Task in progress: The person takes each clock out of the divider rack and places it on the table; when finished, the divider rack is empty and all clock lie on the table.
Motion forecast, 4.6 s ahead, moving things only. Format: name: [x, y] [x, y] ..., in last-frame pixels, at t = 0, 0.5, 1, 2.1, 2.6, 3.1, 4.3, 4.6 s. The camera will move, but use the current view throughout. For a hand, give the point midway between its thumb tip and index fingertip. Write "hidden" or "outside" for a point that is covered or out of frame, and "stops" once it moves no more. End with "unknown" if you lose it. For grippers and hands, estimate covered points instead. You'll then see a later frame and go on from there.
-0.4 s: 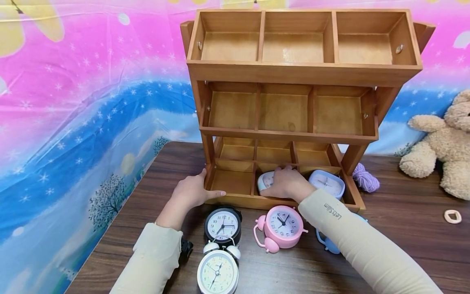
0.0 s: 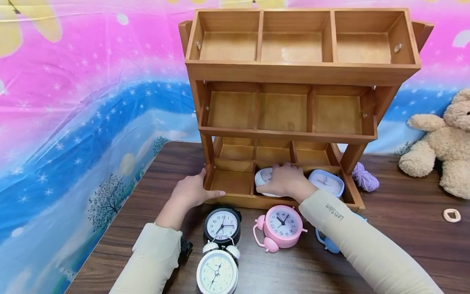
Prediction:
light blue rounded square clock: [269, 180] [270, 179] [273, 198] [274, 265] [274, 270] [276, 272] [278, 272] [281, 270]
right hand: [260, 176] [261, 174] [262, 195] [258, 256] [257, 267] [258, 269] [261, 272] [268, 231]

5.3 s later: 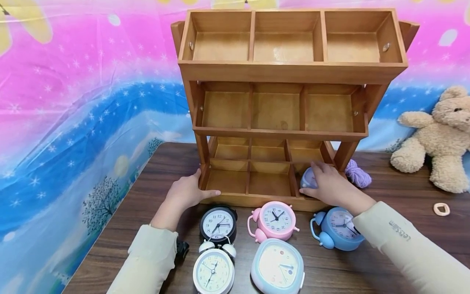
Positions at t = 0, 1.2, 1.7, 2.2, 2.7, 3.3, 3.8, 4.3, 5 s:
lavender square clock: [316, 180] [317, 181] [318, 177] [321, 187] [328, 218] [329, 244] [333, 259] [338, 263] [343, 267]
right hand: [299, 175] [307, 180] [307, 173] [311, 184] [314, 212] [314, 237] [318, 251] [323, 256] [327, 259]

